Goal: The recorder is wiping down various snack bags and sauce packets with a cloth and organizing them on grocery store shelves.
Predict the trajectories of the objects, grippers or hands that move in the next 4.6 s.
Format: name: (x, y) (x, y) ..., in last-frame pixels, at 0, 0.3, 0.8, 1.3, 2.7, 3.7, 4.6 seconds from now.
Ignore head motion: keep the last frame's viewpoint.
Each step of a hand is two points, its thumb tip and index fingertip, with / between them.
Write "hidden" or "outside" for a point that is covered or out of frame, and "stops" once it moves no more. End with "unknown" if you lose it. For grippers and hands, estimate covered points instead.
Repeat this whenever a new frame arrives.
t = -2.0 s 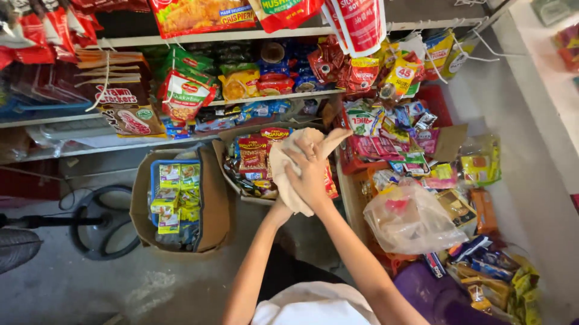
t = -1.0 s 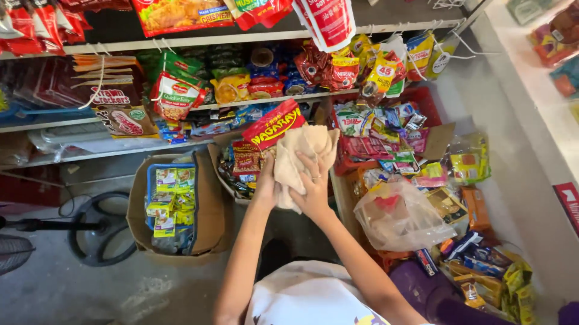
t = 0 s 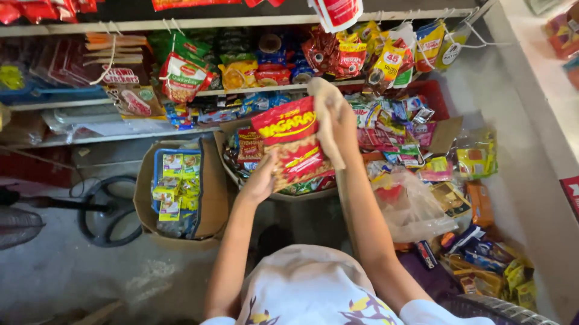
beige wiping cloth: (327, 117) (353, 131) (327, 129) (339, 139) (307, 107) (316, 124) (316, 134)
red Nagaraya cracker nut bag: (291, 144) (283, 133) (303, 122) (295, 151) (286, 145) (283, 132) (291, 153)
left hand: (273, 152)/(288, 146) (253, 140)/(271, 132) (322, 162)/(317, 132) (276, 149)/(282, 138) (275, 140)/(284, 144) (260, 133)/(274, 123) (276, 150)/(289, 143)
right hand: (325, 108)/(328, 101) (368, 125)/(362, 124) (299, 143)/(312, 120) (317, 133)/(322, 127) (303, 111)/(302, 99) (322, 116)/(319, 110) (328, 119)/(325, 104)

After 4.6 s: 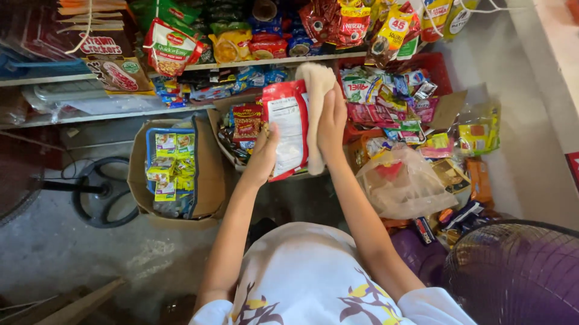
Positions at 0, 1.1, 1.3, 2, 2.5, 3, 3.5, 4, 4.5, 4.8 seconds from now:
beige wiping cloth: (316, 108) (322, 108) (337, 103) (327, 108) (292, 83) (270, 106) (310, 118) stops
red Nagaraya cracker nut bag: (289, 128) (300, 112) (305, 107) (270, 112) (283, 126) (252, 111) (267, 116) (324, 83) outside outside
left hand: (273, 125)/(287, 118) (312, 137)/(303, 108) (313, 142)/(305, 115) (255, 120)/(258, 118) (276, 125)/(277, 120) (243, 113)/(252, 113) (248, 114)/(253, 112) (307, 72)/(304, 61) outside outside
right hand: (329, 92)/(326, 75) (304, 114)/(301, 102) (324, 101)/(320, 91) (331, 113)/(324, 101) (307, 87)/(300, 67) (285, 122)/(278, 107) (304, 82)/(286, 92) (352, 54)/(366, 50) outside outside

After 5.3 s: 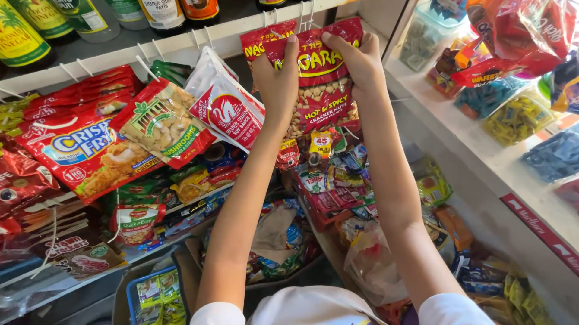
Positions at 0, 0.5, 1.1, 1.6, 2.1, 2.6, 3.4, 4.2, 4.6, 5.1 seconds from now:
beige wiping cloth: (272, 233) (272, 233) (272, 233) (272, 233) (272, 233) (272, 233) (272, 233) (275, 238) (274, 235) (290, 235)
red Nagaraya cracker nut bag: (319, 79) (319, 79) (315, 83) (295, 73) (277, 55) (267, 54) (272, 112) stops
left hand: (293, 39)/(295, 54) (290, 40)/(294, 51) (286, 46)/(286, 54) (301, 94)/(287, 61) (284, 74)/(268, 41) (280, 70)/(262, 43) (293, 198)/(298, 194) (257, 267)/(258, 271) (259, 247)/(255, 251) (248, 249)/(255, 258)
right hand: (328, 35)/(337, 33) (326, 34)/(343, 33) (319, 42)/(334, 41) (306, 53)/(317, 46) (295, 66)/(286, 38) (285, 66)/(277, 43) (300, 177)/(294, 175) (274, 264)/(277, 236) (276, 250)/(274, 241) (297, 224)/(296, 223)

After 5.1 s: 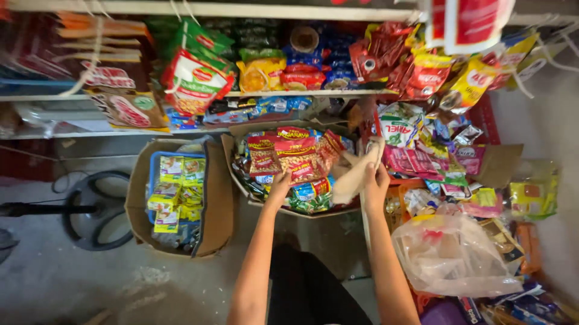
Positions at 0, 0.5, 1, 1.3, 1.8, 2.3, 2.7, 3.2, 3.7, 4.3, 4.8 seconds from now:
beige wiping cloth: (356, 173) (330, 149) (343, 147) (393, 150) (398, 129) (391, 159) (383, 186) (353, 181) (399, 208) (344, 200) (386, 173)
red Nagaraya cracker nut bag: (297, 156) (309, 163) (319, 178) (306, 154) (338, 167) (325, 154) (325, 154) (306, 174) (316, 185) (327, 196) (348, 201)
left hand: (292, 165)/(294, 178) (312, 178)/(313, 169) (314, 170)/(312, 164) (291, 153)/(297, 167) (308, 164)/(326, 151) (315, 159)/(339, 143) (296, 162)/(316, 149) (306, 173)/(314, 155) (308, 171)/(316, 160) (323, 183)/(332, 169) (323, 190)/(340, 177)
right hand: (369, 165)/(365, 162) (338, 130)/(337, 115) (344, 129)/(346, 133) (396, 121)/(399, 104) (377, 126)/(388, 102) (359, 173)/(377, 144) (375, 169)/(375, 141) (341, 190)/(361, 178) (401, 204)/(393, 182) (353, 158)/(344, 139) (398, 143)/(382, 159)

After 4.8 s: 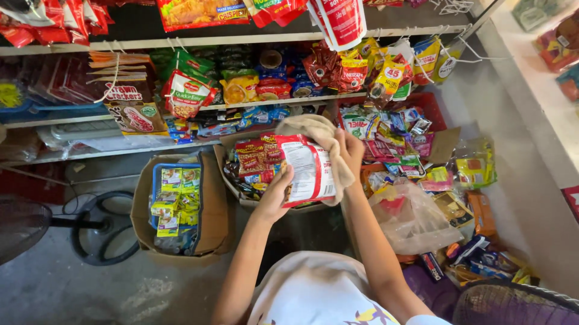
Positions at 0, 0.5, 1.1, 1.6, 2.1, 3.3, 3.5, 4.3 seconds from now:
beige wiping cloth: (324, 144) (309, 145) (340, 135) (312, 136) (281, 143) (266, 141) (298, 150) (292, 133)
red Nagaraya cracker nut bag: (306, 171) (296, 172) (291, 158) (300, 175) (261, 157) (279, 174) (270, 166) (286, 170)
left hand: (289, 167)/(302, 160) (309, 176)/(311, 163) (292, 164)/(296, 155) (296, 180)/(301, 171) (263, 157)/(275, 149) (266, 164)/(282, 159) (278, 160)/(266, 149) (270, 161)/(280, 157)
right hand: (338, 131)/(331, 145) (304, 156)/(308, 132) (348, 136)/(345, 124) (319, 123)/(314, 118) (272, 170)/(274, 145) (292, 139)/(289, 138) (310, 137)/(304, 146) (292, 143)/(294, 134)

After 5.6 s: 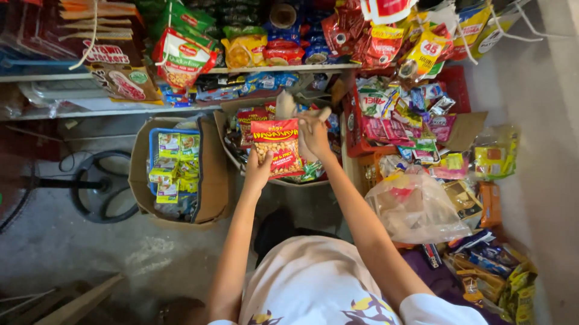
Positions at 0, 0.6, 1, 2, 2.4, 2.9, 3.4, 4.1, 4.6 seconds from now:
beige wiping cloth: (303, 122) (332, 138) stops
red Nagaraya cracker nut bag: (277, 149) (408, 97) outside outside outside outside outside outside hidden
left hand: (271, 150)/(266, 141) (413, 59)/(403, 65) outside outside outside outside outside outside (355, 84)/(361, 83)
right hand: (300, 122)/(299, 114) (441, 70)/(448, 67) outside outside outside outside outside outside (403, 92)/(407, 78)

